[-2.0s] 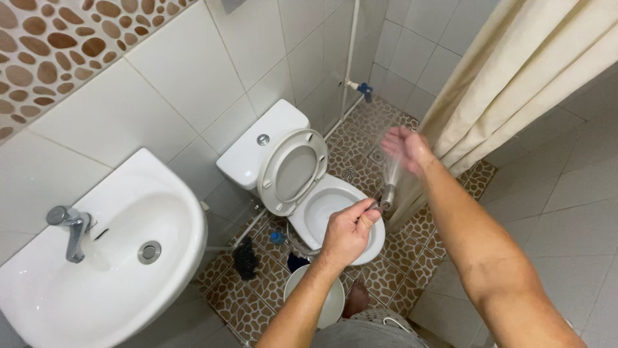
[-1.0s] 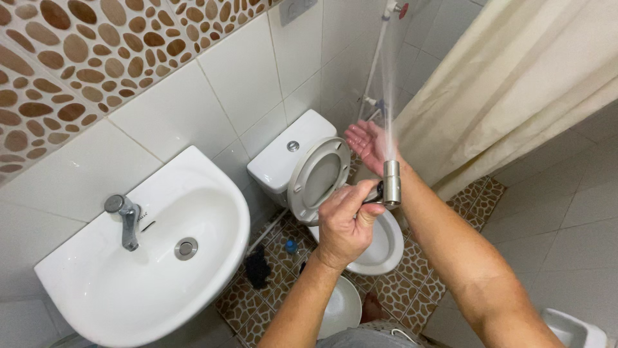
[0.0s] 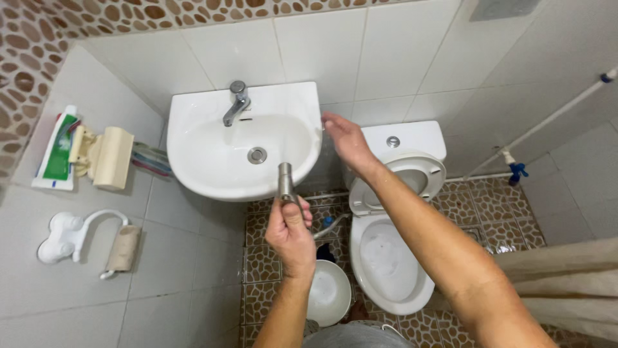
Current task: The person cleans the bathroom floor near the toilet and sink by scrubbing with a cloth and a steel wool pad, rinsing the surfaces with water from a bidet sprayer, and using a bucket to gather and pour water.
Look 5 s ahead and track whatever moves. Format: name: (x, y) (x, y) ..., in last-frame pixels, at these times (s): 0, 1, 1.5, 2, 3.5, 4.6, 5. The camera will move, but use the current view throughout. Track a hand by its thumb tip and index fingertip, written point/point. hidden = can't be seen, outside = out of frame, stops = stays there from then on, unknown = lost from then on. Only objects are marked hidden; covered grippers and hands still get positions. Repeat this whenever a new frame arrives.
metal bidet sprayer: (286, 186) (230, 220) (281, 210) (277, 202) (244, 199) (223, 197) (246, 192)
left hand: (295, 203)/(301, 192) (235, 233)/(237, 222) (280, 225)/(283, 213) (279, 218)/(284, 205) (247, 213)/(254, 203) (223, 212)/(233, 201) (244, 207)/(247, 195)
right hand: (329, 125)/(323, 117) (280, 181)/(293, 176) (293, 163)/(308, 172) (302, 156)/(318, 123) (282, 200)/(292, 183) (271, 207)/(282, 176) (271, 208)/(285, 179)

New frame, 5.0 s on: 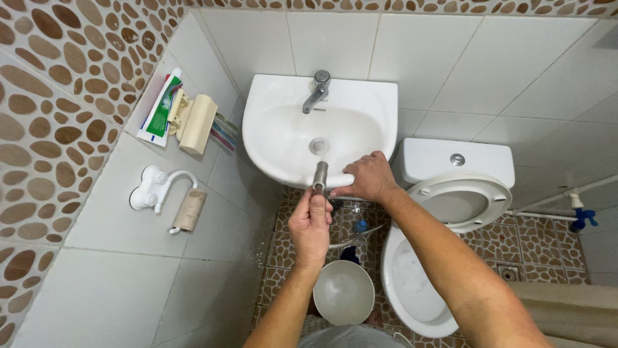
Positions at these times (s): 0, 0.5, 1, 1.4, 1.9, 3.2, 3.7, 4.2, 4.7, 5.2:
metal bidet sprayer: (320, 181) (288, 217) (263, 231) (341, 242) (317, 228) (358, 284) (316, 272) (334, 266) (334, 204) (325, 171)
left hand: (317, 195)/(319, 184) (293, 221)/(304, 224) (245, 231)/(262, 221) (333, 245)/(333, 236) (327, 243)/(321, 234) (405, 282)/(386, 279) (334, 241)/(339, 245) (348, 250)/(345, 236) (348, 191)/(347, 192) (348, 157)/(341, 156)
right hand: (332, 201)/(349, 175) (333, 200)/(350, 177) (332, 200)/(349, 176) (336, 181)/(350, 176) (356, 182)/(347, 165) (349, 301)/(348, 293) (342, 248)/(341, 245) (360, 234)/(365, 226) (366, 187)/(381, 168) (350, 202)/(361, 186)

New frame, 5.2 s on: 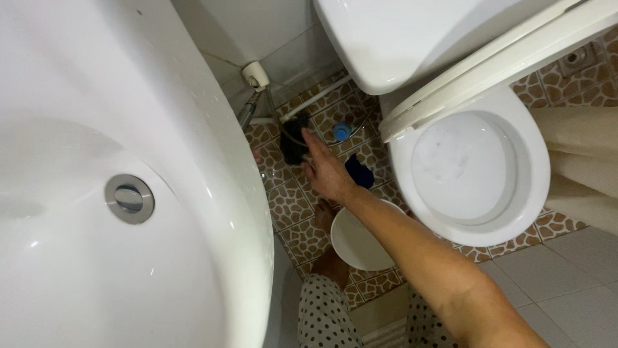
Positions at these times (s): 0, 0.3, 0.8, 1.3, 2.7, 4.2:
metal bidet sprayer: (248, 111) (250, 105) (232, 88) (192, 73) hidden hidden
white plastic bucket: (367, 236) (367, 236) (367, 236) (372, 230) (470, 264) (450, 237)
dark blue cloth: (359, 172) (359, 172) (359, 172) (359, 172) (362, 174) (452, 231)
left hand: (241, 116)/(232, 115) (235, 98)/(220, 98) (250, 99)/(222, 100) (337, 231)/(326, 216) (354, 178)/(358, 175) (439, 235)/(446, 239)
right hand: (307, 169)/(306, 129) (277, 143)/(275, 96) (328, 187)/(330, 156) (399, 251)/(411, 244) (492, 274)/(500, 276) (489, 286)/(516, 284)

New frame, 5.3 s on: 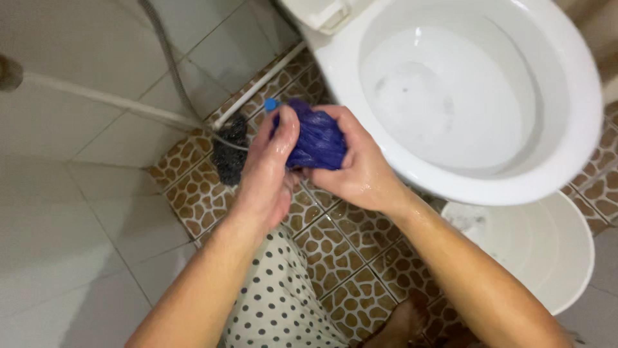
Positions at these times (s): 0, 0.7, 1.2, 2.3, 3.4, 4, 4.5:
dark blue cloth: (313, 138) (259, 149) (293, 180) (344, 202) (268, 166) (289, 150) (276, 149)
gray steel wool pad: (230, 150) (230, 150) (232, 149) (338, 106) (236, 172) (217, 247) (202, 145)
left hand: (284, 113)/(299, 107) (270, 141)/(264, 134) (247, 156)/(247, 164) (348, 124)/(339, 112) (245, 175)/(230, 169) (220, 243)/(201, 237) (208, 145)/(193, 138)
right hand: (316, 171)/(312, 121) (284, 134)/(265, 145) (307, 157)/(314, 162) (366, 194)/(384, 182) (278, 194)/(274, 170) (296, 167)/(302, 143) (282, 171)/(284, 146)

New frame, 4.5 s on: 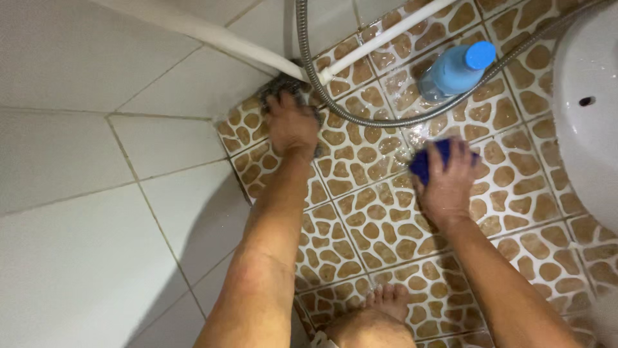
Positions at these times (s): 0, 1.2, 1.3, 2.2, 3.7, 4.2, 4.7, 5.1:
dark blue cloth: (436, 160) (553, 268) (554, 267) (504, 213) (513, 216) (516, 220) (523, 267) (525, 343)
gray steel wool pad: (289, 100) (545, 47) (553, 81) (314, 307) (287, 240) (343, 166) (437, 164) (472, 207)
left hand: (307, 110)/(286, 94) (538, 94)/(536, 61) (559, 115)/(553, 83) (333, 311)/(310, 302) (303, 258)/(285, 243) (361, 191)/(341, 167) (444, 196)/(445, 160) (513, 269)/(524, 247)
right hand: (411, 178)/(430, 142) (570, 266)/(608, 261) (573, 267)/(610, 261) (498, 225)/(530, 198) (509, 231)/(539, 204) (521, 235)/(549, 209) (561, 279)/(594, 264) outside

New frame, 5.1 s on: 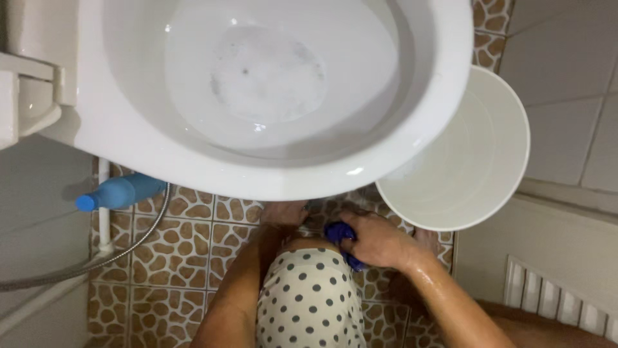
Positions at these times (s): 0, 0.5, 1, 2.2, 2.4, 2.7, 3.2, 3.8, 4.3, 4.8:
white plastic bucket: (459, 153) (459, 153) (440, 132) (376, 70) stops
dark blue cloth: (343, 242) (433, 123) (433, 123) (433, 123) (433, 123) hidden hidden hidden hidden hidden
gray steel wool pad: (257, 209) (311, 200) (317, 191) (457, 210) (449, 292) (447, 252) (437, 341) (426, 324) (435, 274) (392, 317)
left hand: (307, 211)/(303, 192) (316, 194)/(308, 183) (314, 189)/(308, 165) (448, 232)/(457, 207) (432, 312)/(445, 296) (426, 258)/(443, 246) outside/(434, 343) outside/(421, 345) (417, 290)/(433, 271) (371, 318)/(384, 314)
right hand: (336, 243)/(333, 222) (438, 188)/(476, 155) (470, 179)/(467, 176) outside outside outside outside outside outside outside

